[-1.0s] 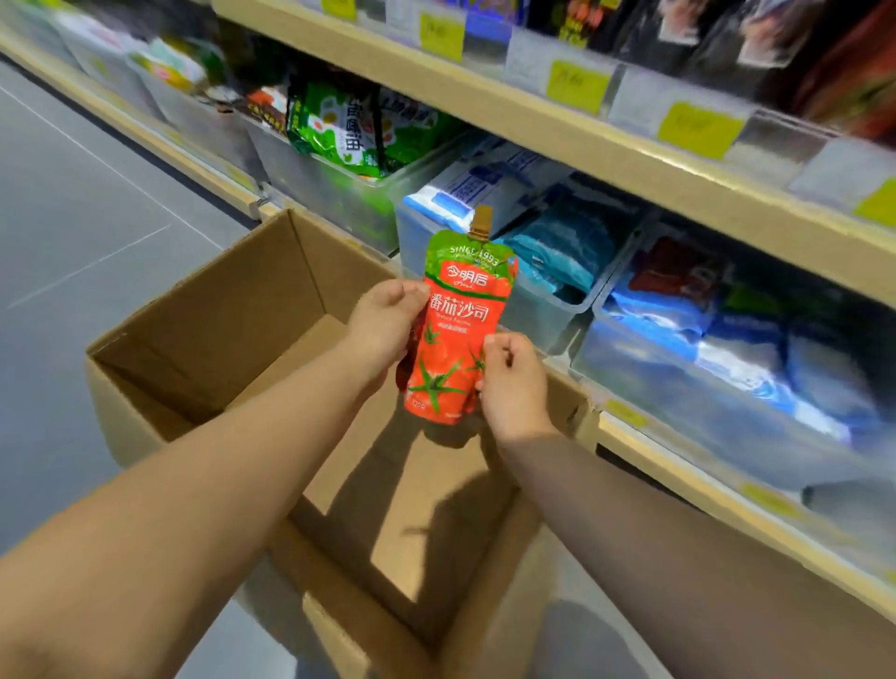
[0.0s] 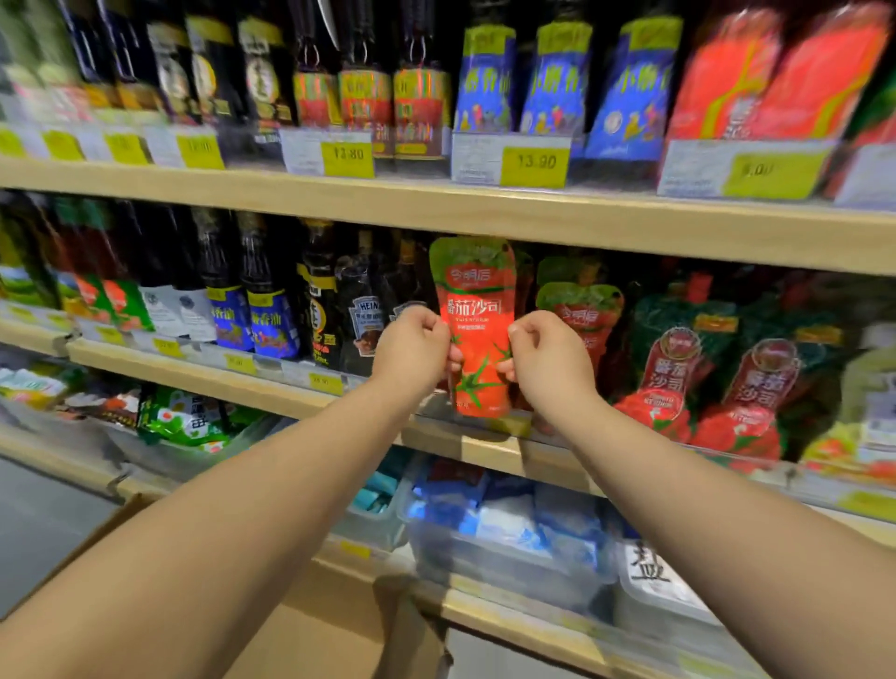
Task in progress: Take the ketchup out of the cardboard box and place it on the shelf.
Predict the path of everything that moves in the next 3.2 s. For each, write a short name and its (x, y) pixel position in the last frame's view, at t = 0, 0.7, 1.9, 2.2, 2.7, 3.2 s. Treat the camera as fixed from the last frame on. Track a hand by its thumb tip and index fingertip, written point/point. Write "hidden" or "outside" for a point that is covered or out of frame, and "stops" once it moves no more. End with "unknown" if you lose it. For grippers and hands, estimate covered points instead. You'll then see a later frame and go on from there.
red ketchup pouch with green top: (580, 330) (580, 330) (580, 330) (580, 330) (567, 344) (563, 337)
left hand: (437, 320)/(447, 336) (451, 342)/(450, 343) (476, 372)/(453, 352) (471, 366)/(456, 347) (507, 368)/(511, 365) (528, 368)/(527, 348)
right hand: (516, 320)/(508, 331) (511, 350)/(509, 349) (498, 347)/(512, 336) (496, 357)/(490, 361) (577, 376)/(580, 360) (577, 378)/(561, 375)

